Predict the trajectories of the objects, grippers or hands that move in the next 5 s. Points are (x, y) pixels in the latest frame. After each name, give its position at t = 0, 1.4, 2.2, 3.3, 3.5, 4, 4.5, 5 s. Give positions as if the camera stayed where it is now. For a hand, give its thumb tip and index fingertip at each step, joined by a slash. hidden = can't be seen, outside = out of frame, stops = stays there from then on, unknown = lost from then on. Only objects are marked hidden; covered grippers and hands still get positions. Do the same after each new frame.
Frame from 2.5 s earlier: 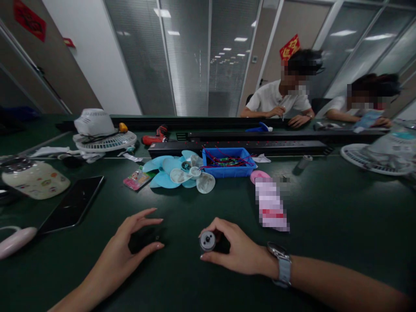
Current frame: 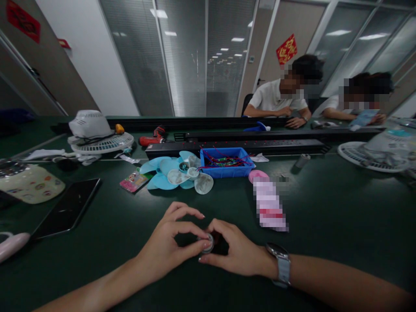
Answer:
small silver cylindrical motor: (207, 244) outside outside outside outside outside outside outside
left hand: (206, 242)/(208, 240) outside outside outside outside outside outside outside
right hand: (200, 266)/(208, 244) outside outside outside outside outside outside outside

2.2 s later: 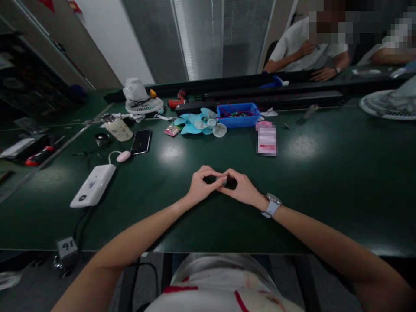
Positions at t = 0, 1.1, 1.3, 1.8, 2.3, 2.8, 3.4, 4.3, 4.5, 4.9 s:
small silver cylindrical motor: (223, 183) (224, 183) (222, 185) (222, 185) (223, 184) (223, 184) (223, 191) stops
left hand: (224, 180)/(224, 178) (224, 181)/(224, 181) (224, 182)/(224, 180) (225, 183)/(225, 178) (223, 181)/(225, 177) (223, 183)/(225, 174) (224, 191)/(222, 173) (225, 197)/(225, 170) (224, 194)/(222, 170) (225, 191)/(225, 177)
right hand: (218, 190)/(222, 183) (217, 194)/(223, 184) (217, 194)/(223, 183) (216, 193)/(223, 184) (217, 194)/(222, 184) (216, 194)/(221, 183) (217, 202)/(221, 191) stops

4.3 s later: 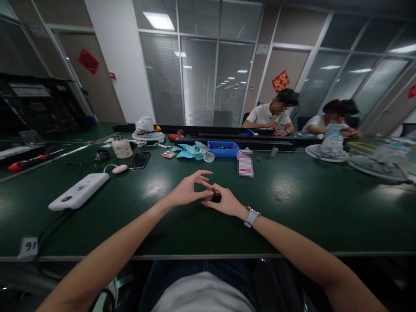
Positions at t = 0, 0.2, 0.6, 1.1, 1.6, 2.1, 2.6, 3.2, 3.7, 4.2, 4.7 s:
left hand: (211, 194)/(212, 173) (211, 193)/(210, 175) (212, 191)/(212, 179) (211, 190)/(213, 181) (212, 191)/(212, 185) (211, 194)/(210, 183) (212, 192)/(213, 179) (212, 194)/(213, 183) (210, 192)/(214, 190) stops

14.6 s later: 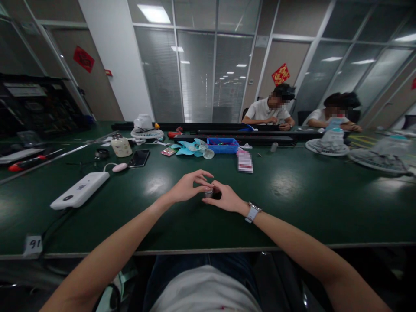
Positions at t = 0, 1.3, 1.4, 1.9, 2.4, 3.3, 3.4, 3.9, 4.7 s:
left hand: (211, 189)/(213, 178) (211, 187)/(212, 183) (211, 187)/(210, 183) (213, 188)/(208, 183) (213, 188)/(213, 184) (210, 189)/(209, 184) (209, 188)/(208, 184) (209, 187)/(207, 186) (213, 190)/(212, 183)

